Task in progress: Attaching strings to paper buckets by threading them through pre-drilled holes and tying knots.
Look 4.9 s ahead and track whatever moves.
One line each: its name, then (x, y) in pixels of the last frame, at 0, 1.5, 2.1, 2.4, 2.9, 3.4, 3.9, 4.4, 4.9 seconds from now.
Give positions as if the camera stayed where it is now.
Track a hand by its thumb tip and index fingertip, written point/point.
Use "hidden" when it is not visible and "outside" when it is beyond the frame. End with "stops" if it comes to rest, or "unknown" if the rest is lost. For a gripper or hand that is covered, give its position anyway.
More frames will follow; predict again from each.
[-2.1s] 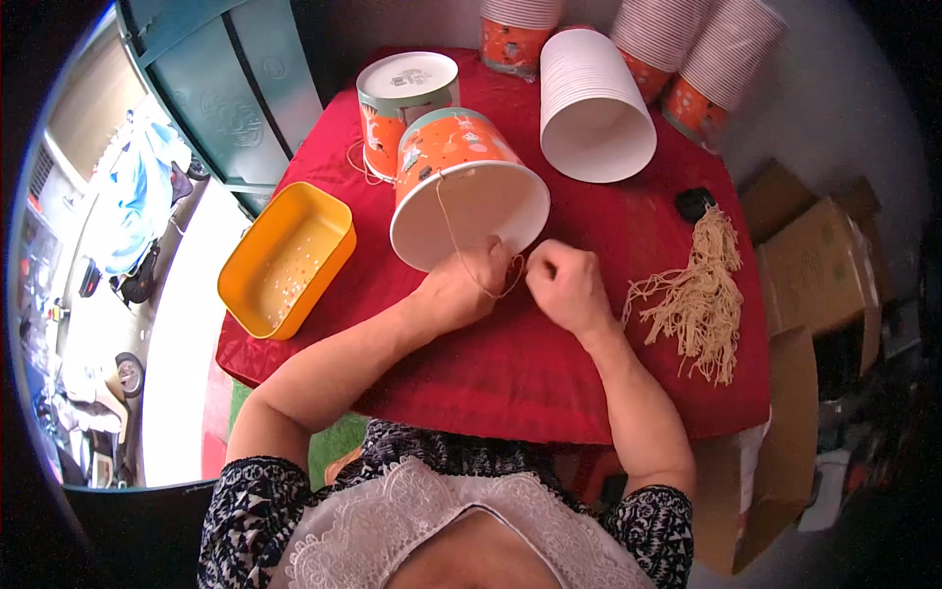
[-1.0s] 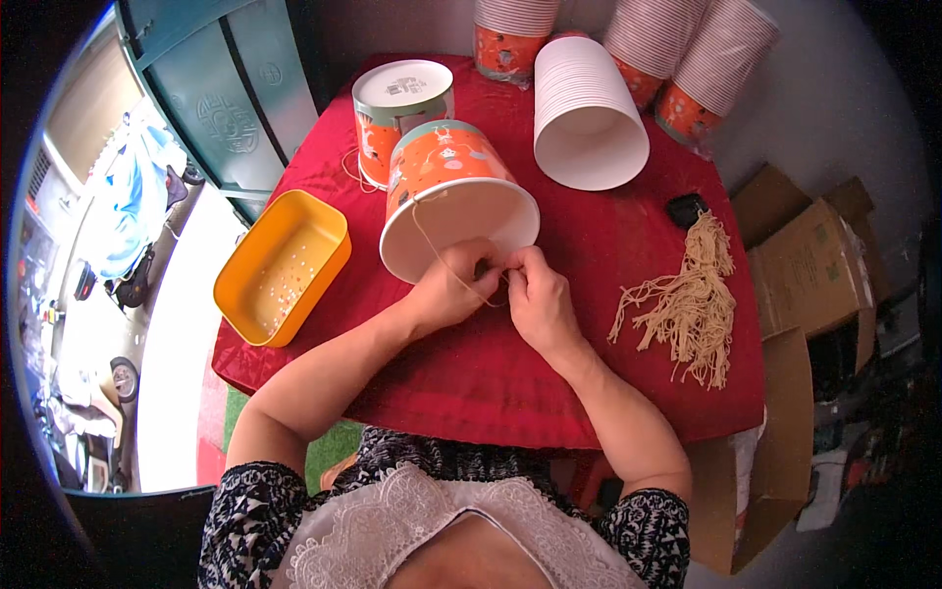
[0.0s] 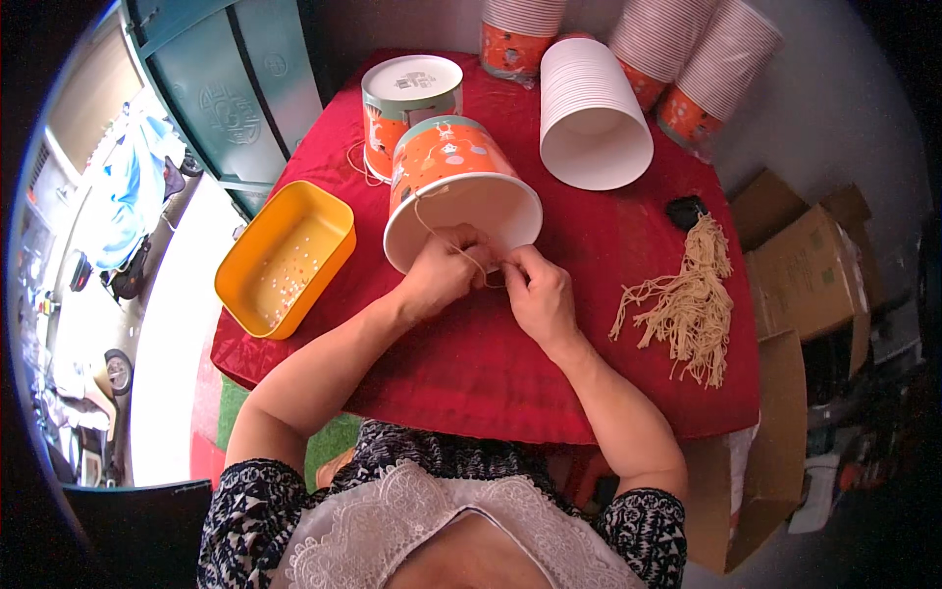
orange patterned paper bucket: (459, 193) (459, 193) (458, 192) (458, 191) (456, 192) (451, 192) (461, 189) (529, 153) (490, 173)
beige string: (452, 246) (450, 253) (449, 255) (451, 256) (444, 254) (450, 255) (459, 239) (518, 225) (445, 272)
left hand: (492, 250)/(493, 259) (488, 271)/(486, 265) (488, 272)/(484, 266) (486, 272)/(485, 267) (487, 267)/(485, 264) (484, 257)/(475, 259) (486, 257)/(477, 257) (446, 296)/(420, 309) (463, 161)/(464, 160)
right hand: (508, 264)/(511, 259) (504, 270)/(507, 264) (505, 267)/(504, 262) (505, 267)/(503, 263) (503, 268)/(506, 265) (515, 275)/(515, 274) (519, 253)/(527, 265) (570, 227)/(559, 244) (556, 234)/(553, 226)

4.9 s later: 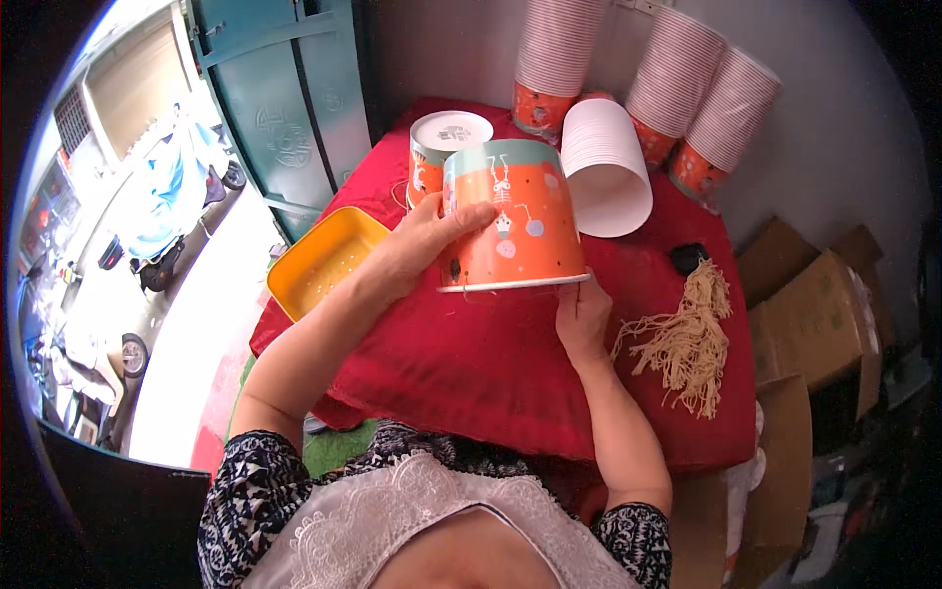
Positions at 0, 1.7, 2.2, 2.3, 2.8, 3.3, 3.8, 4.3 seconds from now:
orange patterned paper bucket: (511, 216) (403, 101) (445, 121) (450, 128) (453, 142) (455, 155) (456, 160) (464, 166)
left hand: (488, 204)/(491, 204) (400, 107)/(349, 90) (447, 138)/(400, 89) (449, 146)/(396, 94) unknown
right hand: (564, 272)/(563, 266) (542, 304)/(547, 309) (539, 308)/(544, 313) stops

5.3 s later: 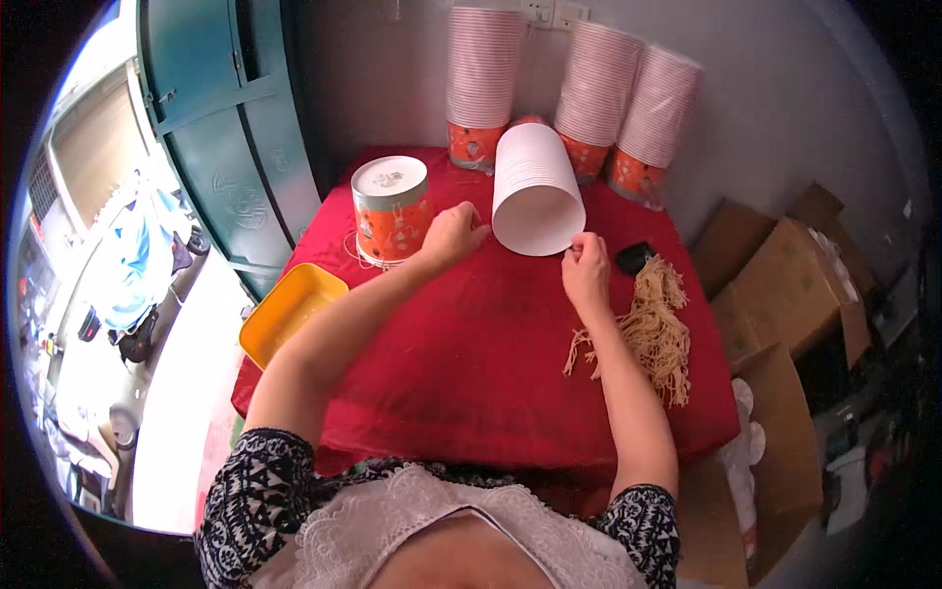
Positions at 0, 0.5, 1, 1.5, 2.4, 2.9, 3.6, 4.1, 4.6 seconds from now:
orange patterned paper bucket: (537, 218) (542, 222) (542, 230) (524, 256) (485, 284) (496, 284) (480, 280) (476, 286) (476, 291)
left hand: (488, 230)/(473, 221) (500, 220)/(489, 221) (500, 235)/(501, 221) (462, 266)/(479, 241) (481, 333)/(482, 237) (492, 337)/(494, 245) (482, 338)/(479, 327) (472, 344)/(466, 328) (459, 353)/(456, 339)
right hand: (570, 251)/(576, 242) (579, 229)/(589, 234) (584, 240)/(590, 239) (585, 254)/(587, 268) (546, 264)/(541, 257) (509, 326)/(509, 319) (494, 334)/(495, 316) (479, 347)/(481, 334) (468, 360)/(472, 348)

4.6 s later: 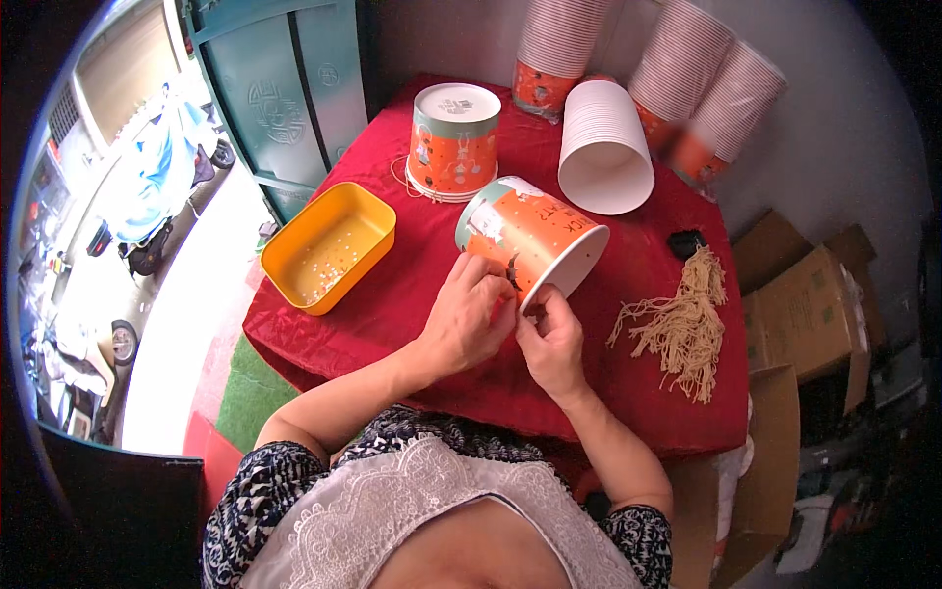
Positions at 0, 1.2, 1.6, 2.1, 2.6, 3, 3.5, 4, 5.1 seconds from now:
orange patterned paper bucket: (531, 240) (532, 212) stops
right hand: (513, 313)/(519, 300) (566, 243)/(568, 230) (625, 286)/(624, 279) (666, 290)/(665, 281) (656, 292)/(658, 288) (658, 292)/(658, 288) (649, 302)/(649, 298) (630, 304)/(632, 297) (628, 305)/(632, 304)

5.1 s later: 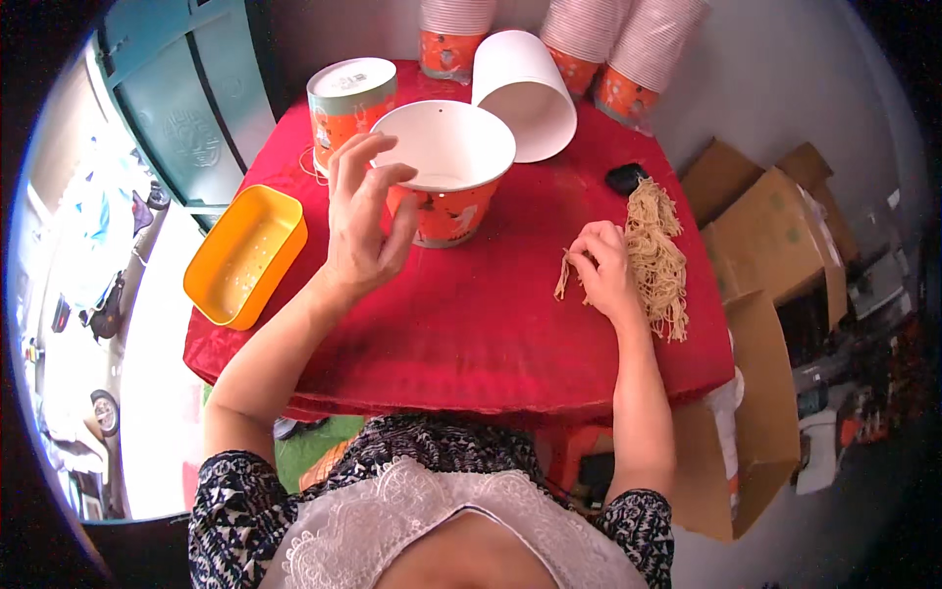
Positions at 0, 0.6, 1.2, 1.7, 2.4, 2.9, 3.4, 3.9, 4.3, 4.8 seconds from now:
beige string: (564, 265) (467, 250) (464, 269) (469, 276) (451, 272) (479, 245) (496, 225) (492, 221) (489, 218) (483, 208)
left hand: (402, 197)/(405, 172) (469, 270)/(472, 275) (449, 271)/(457, 278) (451, 280)/(451, 290) (444, 256)/(426, 280) (395, 191)/(401, 161) (425, 203)/(439, 186) (395, 186)/(412, 171) (402, 190)/(413, 173) (427, 174)/(442, 159)
right hand: (574, 253)/(578, 250) (483, 243)/(491, 240) (483, 259)/(484, 260) (478, 265)/(478, 254) (460, 275)/(465, 279) (491, 255)/(493, 264) (504, 236)/(505, 246) (496, 232)/(501, 244) (495, 229)/(499, 241) (488, 216)/(493, 227)

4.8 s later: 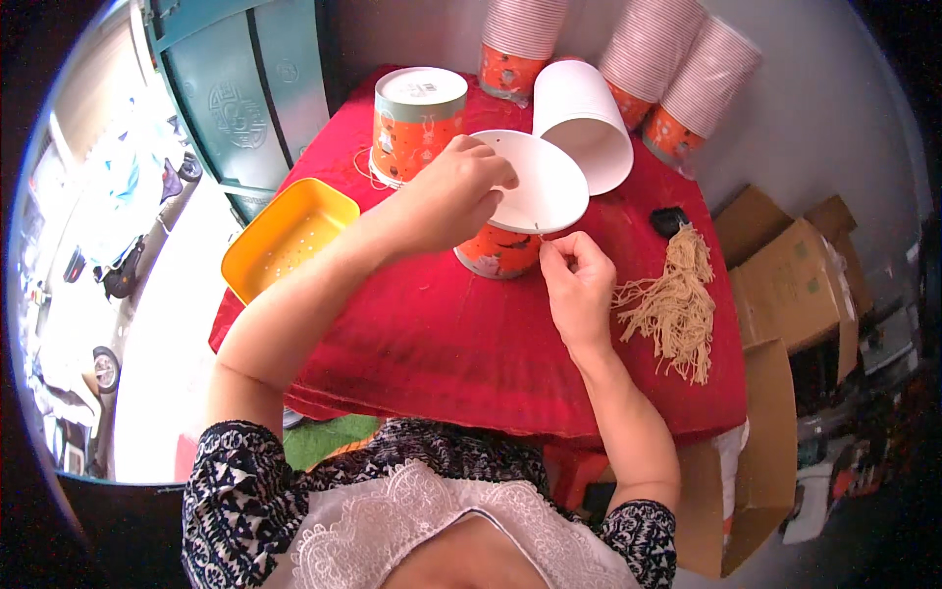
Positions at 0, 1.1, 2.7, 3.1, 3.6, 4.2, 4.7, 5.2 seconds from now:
orange patterned paper bucket: (518, 202) (510, 198) (483, 201) (484, 199) (508, 199) stops
beige string: (540, 237) (543, 228) (597, 288) (594, 287) (594, 288) (601, 287) (604, 282) (602, 273)
left hand: (493, 198)/(508, 185) (527, 225)/(519, 221) (499, 264)/(493, 260) (503, 263)/(498, 261) (513, 267)/(508, 264) (517, 264)/(515, 270) (523, 271)/(521, 267) (520, 263)/(519, 267)
right hand: (544, 246)/(547, 257) (549, 240)/(553, 222) (528, 277)/(531, 276) (527, 274)/(527, 270) (532, 272)/(533, 268) (530, 268)/(533, 270) (531, 263)/(527, 271) (539, 266)/(539, 258)

